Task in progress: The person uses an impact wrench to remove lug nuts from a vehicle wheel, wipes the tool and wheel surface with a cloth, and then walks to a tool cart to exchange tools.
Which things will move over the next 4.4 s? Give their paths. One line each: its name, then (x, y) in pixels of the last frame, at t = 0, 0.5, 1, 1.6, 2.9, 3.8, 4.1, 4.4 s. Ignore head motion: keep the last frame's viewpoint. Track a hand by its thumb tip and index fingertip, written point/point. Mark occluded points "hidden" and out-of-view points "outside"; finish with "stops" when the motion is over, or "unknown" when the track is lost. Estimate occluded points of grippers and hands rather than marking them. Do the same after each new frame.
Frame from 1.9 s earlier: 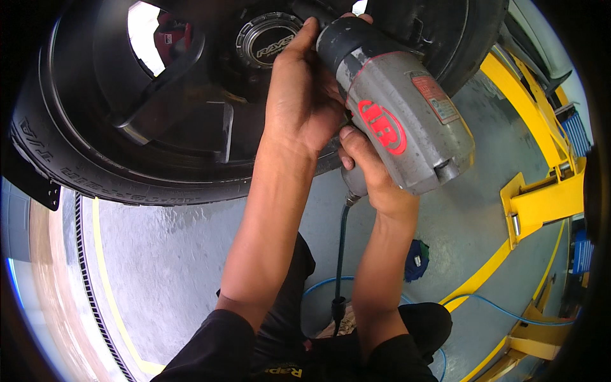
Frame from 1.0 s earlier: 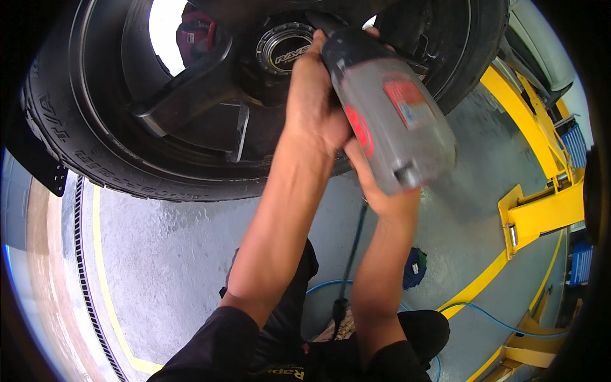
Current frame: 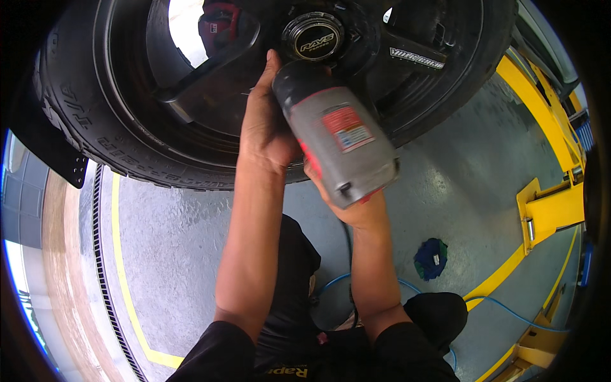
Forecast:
grey pneumatic impact wrench: (334, 132) (295, 129) (289, 131) (500, 250) (442, 209) (364, 171) (347, 168) (330, 174)
blue air hose: (334, 280) (343, 279) (333, 282) (440, 287) (362, 312) (404, 297) (397, 290) (394, 287)
small silver lug nut socket adapter: hidden hidden hidden hidden (365, 65) (305, 80) (299, 73) (297, 74)
left hand: (268, 56)/(309, 58) (265, 58)/(295, 53) (261, 61)/(285, 58) (442, 235)/(441, 233) (346, 35)/(372, 56) (309, 95)/(337, 88) (304, 82)/(320, 85) (302, 80)/(313, 86)
right hand: (305, 180)/(320, 140) (286, 167)/(308, 126) (286, 167)/(307, 122) (469, 252)/(483, 227) (415, 220)/(420, 193) (338, 191)/(342, 178) (321, 187)/(326, 175) (313, 195)/(328, 166)

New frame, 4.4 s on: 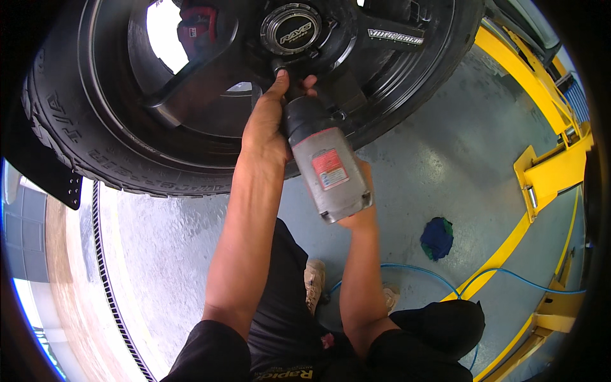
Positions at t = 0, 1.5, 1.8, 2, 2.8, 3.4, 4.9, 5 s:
grey pneumatic impact wrench: (325, 160) (323, 151) (318, 149) (319, 146) (415, 135) (454, 195) hidden hidden
blue air hose: (406, 266) (408, 269) (408, 277) (409, 285) (429, 285) (489, 285) hidden hidden
left hand: (285, 71)/(296, 76) (277, 65)/(306, 69) (272, 66)/(313, 69) (268, 66)/(301, 71) (288, 82)/(278, 78) (385, 182)/(379, 185) unknown
right hand: (311, 184)/(321, 153) (313, 180)/(321, 142) (312, 182)/(325, 138) (308, 183)/(326, 141) (384, 152)/(388, 138) (438, 224)/(461, 198) unknown

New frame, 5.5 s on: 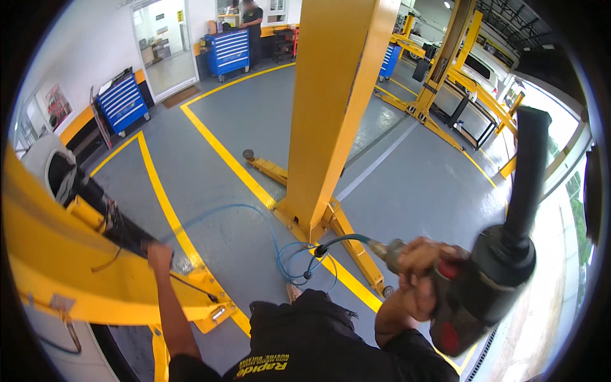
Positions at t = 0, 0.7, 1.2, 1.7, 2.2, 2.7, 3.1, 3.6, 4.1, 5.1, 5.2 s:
grey pneumatic impact wrench: (480, 288) (237, 69) (156, 65) (112, 102) (89, 144) (93, 186) (96, 202) (96, 203) (97, 205) (93, 194) (91, 190)
blue and green cloth: (270, 339) (238, 319) (178, 229) (128, 209) (102, 196) (86, 188) (89, 200) stops
blue air hose: (291, 253) (174, 156) (144, 104) (113, 112) (103, 152) (100, 178) hidden hidden hidden hidden (98, 195)
left hand: (175, 248)/(172, 252) (247, 325)/(253, 331) (174, 228)/(182, 239) (145, 195)/(148, 202) (110, 176)/(112, 180) (83, 196)/(87, 192) (87, 208)/(88, 205) (86, 208)/(89, 207) (87, 210)/(88, 207) (83, 200)/(84, 197) (82, 198)/(82, 195)
right hand: (420, 278)/(433, 249) (220, 74)/(221, 66) (152, 62)/(153, 57) (111, 99)/(107, 97) (90, 141)/(86, 141) (95, 185)/(92, 185) (98, 202)/(96, 202) (98, 203)/(96, 204) (98, 205)/(95, 205) (97, 197)/(94, 199) (95, 196)/(93, 197)

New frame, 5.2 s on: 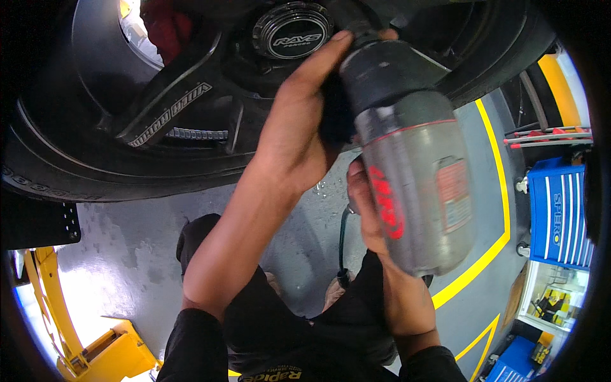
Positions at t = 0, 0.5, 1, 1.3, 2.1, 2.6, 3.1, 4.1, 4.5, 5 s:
grey pneumatic impact wrench: (409, 158) (408, 131) (408, 128) (340, 191) (271, 180) (268, 172) (377, 172) (384, 140) (385, 155) (356, 167)
blue and green cloth: (335, 110) (340, 103) (347, 110) (342, 101) (289, 82) (290, 84) (326, 145) (340, 118) (328, 132) (315, 149)
blue air hose: (343, 234) (355, 227) (347, 227) hidden hidden hidden (348, 259) (365, 241) (358, 236) (354, 251)
left hand: (334, 40)/(382, 44) (336, 25)/(374, 32) (334, 16)/(385, 26) (261, 87)/(322, 77) (221, 86)/(251, 74) (218, 84)/(258, 61) (328, 63)/(369, 72) (344, 51)/(374, 63) (346, 64)/(375, 75) (314, 82)/(338, 89)
right hand: (353, 182)/(360, 155) (364, 146)/(372, 120) (361, 151)/(367, 115) (334, 198)/(335, 164) (295, 180)/(299, 139) (280, 183)/(296, 118) (343, 194)/(349, 167) (356, 164)/(363, 143) (362, 172)/(368, 155) (335, 189)/(344, 162)

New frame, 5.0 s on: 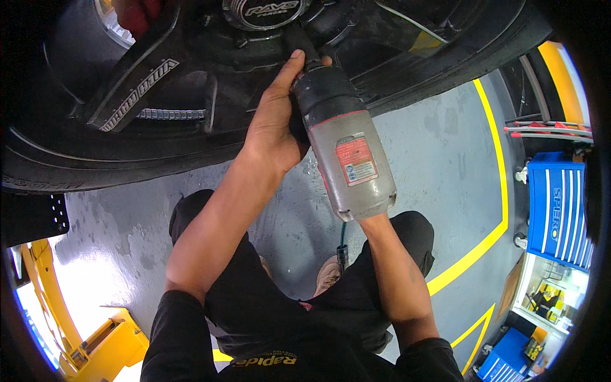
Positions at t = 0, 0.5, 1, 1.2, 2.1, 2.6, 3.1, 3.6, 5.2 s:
grey pneumatic impact wrench: (344, 143) (336, 135) (325, 133) (334, 158) (420, 177) (435, 171) (382, 192) (402, 185) (359, 153)
blue and green cloth: (298, 124) (347, 84) (341, 75) (348, 95) (306, 93) (302, 62) (225, 39) (194, 54) (234, 29)
blue air hose: (343, 235) (336, 232) (353, 225) (344, 241) (335, 241) (336, 245) (335, 241) (333, 237) (323, 241)
small silver lug nut socket adapter: hidden hidden hidden hidden hidden (311, 89) (259, 56) (230, 45) hidden
left hand: (295, 52)/(323, 60) (292, 51)/(328, 55) (291, 53)/(326, 57) (297, 67)/(331, 72) (294, 77)/(310, 70) (296, 76)/(313, 70) (239, 53)/(269, 32) (203, 45)/(233, 27) outside
right hand: (321, 167)/(332, 138) (312, 167)/(320, 142) (315, 156)/(327, 126) (323, 169)/(334, 144) (360, 190)/(370, 170) (380, 185)/(385, 153) (379, 184)/(358, 170) (356, 200)/(363, 173) (327, 185)/(333, 163)

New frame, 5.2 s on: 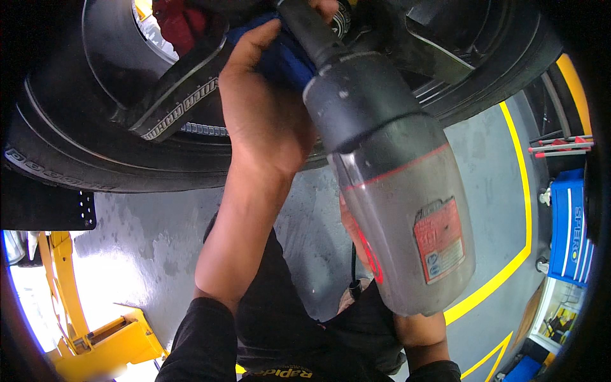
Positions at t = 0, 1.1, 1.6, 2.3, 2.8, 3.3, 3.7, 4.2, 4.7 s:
grey pneumatic impact wrench: (393, 181) (374, 174) (371, 171) (343, 180) (314, 241) outside hidden hidden hidden
blue and green cloth: (282, 57) (259, 48) (253, 51) (238, 46) (321, 96) (306, 274) hidden hidden hidden
blue air hose: (353, 263) (305, 263) (318, 264) hidden hidden outside hidden hidden hidden
left hand: (273, 20)/(310, 3) (254, 22)/(311, 2) (257, 27)/(315, 10) (253, 21)/(305, 7) (230, 37)/(285, 28) (274, 205)/(292, 216) unknown
right hand: (360, 210)/(367, 189) (320, 204)/(325, 175) (325, 202)/(331, 168) (333, 190)/(346, 159) (329, 236)/(342, 194) (385, 375)/(384, 353) unknown

